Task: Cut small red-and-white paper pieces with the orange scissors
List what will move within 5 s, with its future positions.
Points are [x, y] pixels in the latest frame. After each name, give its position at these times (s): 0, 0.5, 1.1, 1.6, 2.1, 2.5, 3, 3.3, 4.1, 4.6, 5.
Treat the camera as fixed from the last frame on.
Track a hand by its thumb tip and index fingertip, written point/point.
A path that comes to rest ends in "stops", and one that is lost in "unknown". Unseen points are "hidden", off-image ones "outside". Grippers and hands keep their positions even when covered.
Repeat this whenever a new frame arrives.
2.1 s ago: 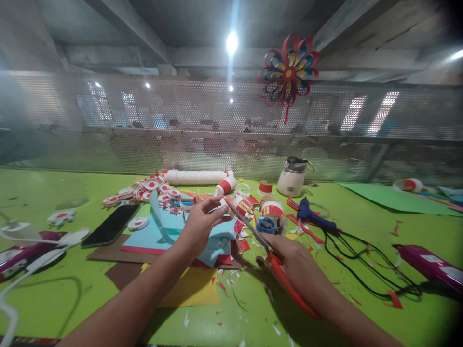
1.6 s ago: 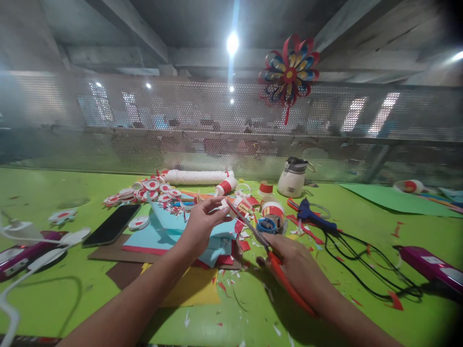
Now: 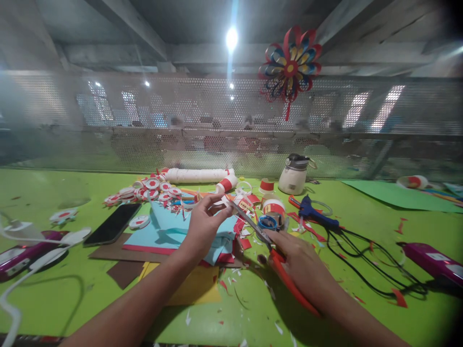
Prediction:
orange-handled scissors: [271, 249] [271, 248] [271, 248] [271, 249] [271, 249] [272, 239] [269, 242] [269, 248] [290, 266] [296, 266] [300, 276]
small red-and-white paper cup base: [226, 200] [227, 200] [227, 201] [227, 201] [227, 201] [226, 201] [212, 200] [210, 197] [192, 221] [196, 229] [205, 239]
left hand: [233, 208]/[229, 196] [232, 207]/[228, 195] [234, 207]/[230, 196] [233, 208]/[228, 196] [234, 207]/[227, 195] [232, 207]/[225, 192] [208, 194]/[213, 193] [202, 187]/[213, 189] [190, 213]/[198, 211] [199, 220]/[203, 217] [217, 245]/[208, 225]
right hand: [271, 251]/[260, 233] [269, 252]/[259, 233] [273, 252]/[261, 232] [270, 252]/[260, 234] [272, 252]/[259, 235] [276, 243]/[267, 233] [273, 248]/[264, 237] [282, 257]/[272, 249] [297, 277]/[291, 262] [302, 277]/[291, 257] [307, 283]/[290, 259]

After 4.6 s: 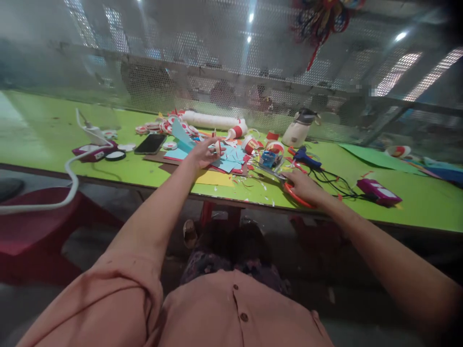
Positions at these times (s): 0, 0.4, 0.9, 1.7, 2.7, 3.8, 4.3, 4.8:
orange-handled scissors: [282, 181] [283, 184] [283, 184] [283, 184] [283, 184] [260, 163] [270, 153] [266, 163]
small red-and-white paper cup base: [218, 148] [226, 152] hidden hidden hidden [224, 145] [232, 125] [231, 137]
left hand: [221, 141]/[223, 142] [234, 156]/[229, 143] unknown
right hand: [284, 186]/[280, 177] [287, 187]/[279, 177] [286, 187]/[280, 178] [287, 186]/[281, 176] [287, 187]/[281, 177] [256, 168]/[252, 161] [264, 155]/[262, 162] [258, 166]/[258, 170]

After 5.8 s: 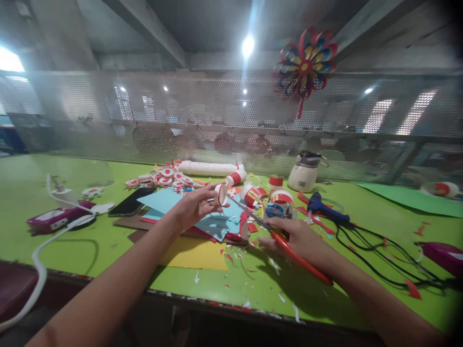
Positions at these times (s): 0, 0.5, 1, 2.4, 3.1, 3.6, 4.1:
left hand: [217, 194]/[226, 185] [221, 203]/[227, 187] stops
right hand: [263, 239]/[261, 229] [263, 241]/[260, 232] [267, 240]/[260, 233] [268, 239]/[256, 228] [269, 241]/[256, 236] stops

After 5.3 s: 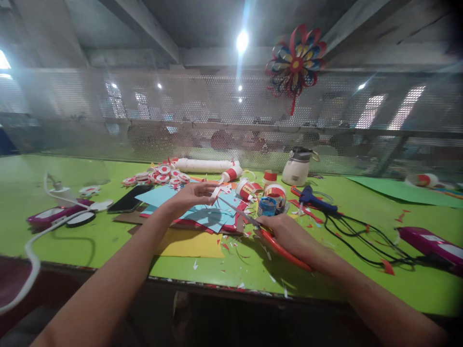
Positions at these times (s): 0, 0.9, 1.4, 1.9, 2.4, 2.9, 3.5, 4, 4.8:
left hand: [216, 200]/[222, 187] [213, 198]/[221, 183] [213, 201]/[223, 186] [213, 202]/[224, 186] [212, 202]/[222, 186] [216, 198]/[219, 176] [222, 198]/[221, 181] stops
right hand: [262, 230]/[256, 233] [264, 234]/[253, 230] [262, 235]/[260, 242] [262, 235]/[262, 240] [263, 236]/[256, 238] [262, 230]/[256, 231] [261, 227]/[247, 220] [262, 227]/[251, 214] [263, 227]/[250, 220]

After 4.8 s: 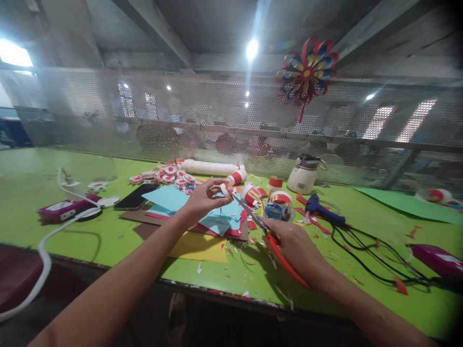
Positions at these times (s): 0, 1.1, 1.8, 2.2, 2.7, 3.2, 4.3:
small red-and-white paper cup base: [225, 191] [226, 191] [222, 196] [215, 196] [214, 199] [215, 202] [217, 204]
left hand: [230, 201]/[229, 184] [230, 202]/[230, 184] [223, 201]/[229, 183] [213, 187]/[221, 192] [215, 189]/[225, 194] [215, 192]/[224, 198] [218, 194]/[226, 199]
right hand: [269, 234]/[256, 226] [267, 235]/[255, 224] [267, 238]/[258, 234] [268, 249]/[255, 239] [269, 250]/[260, 246] [269, 250]/[261, 253] [270, 250]/[267, 256]

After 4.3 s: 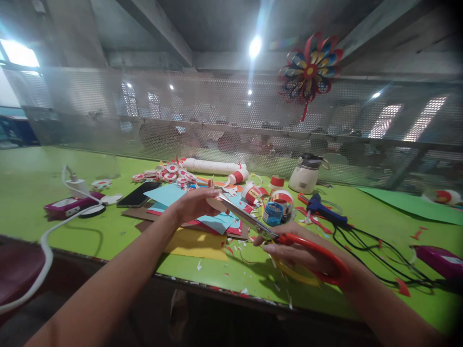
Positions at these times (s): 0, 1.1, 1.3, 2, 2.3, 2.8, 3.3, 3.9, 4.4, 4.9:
orange-handled scissors: [272, 234] [269, 236] [269, 238] [267, 227] [267, 227] [267, 227] [267, 228] [267, 228] [276, 218] [271, 223]
small red-and-white paper cup base: [217, 202] [217, 193] [217, 190] [223, 189] [225, 188] [225, 189] [225, 189] [224, 191] [220, 192] [222, 185]
left hand: [218, 192]/[226, 198] [218, 186]/[224, 193] [216, 185]/[223, 188] [223, 193]/[230, 184] [224, 193]/[230, 184] [224, 193]/[229, 185] [224, 194]/[230, 186] [222, 193]/[228, 185] [217, 191]/[226, 185] [221, 194]/[225, 178]
right hand: [269, 248]/[266, 255] [268, 248]/[267, 254] [269, 250]/[265, 254] [266, 233]/[256, 222] [267, 232]/[257, 227] [267, 234]/[255, 226] [268, 233]/[256, 228] [268, 237]/[259, 236] [273, 228]/[277, 242] [273, 232]/[258, 218]

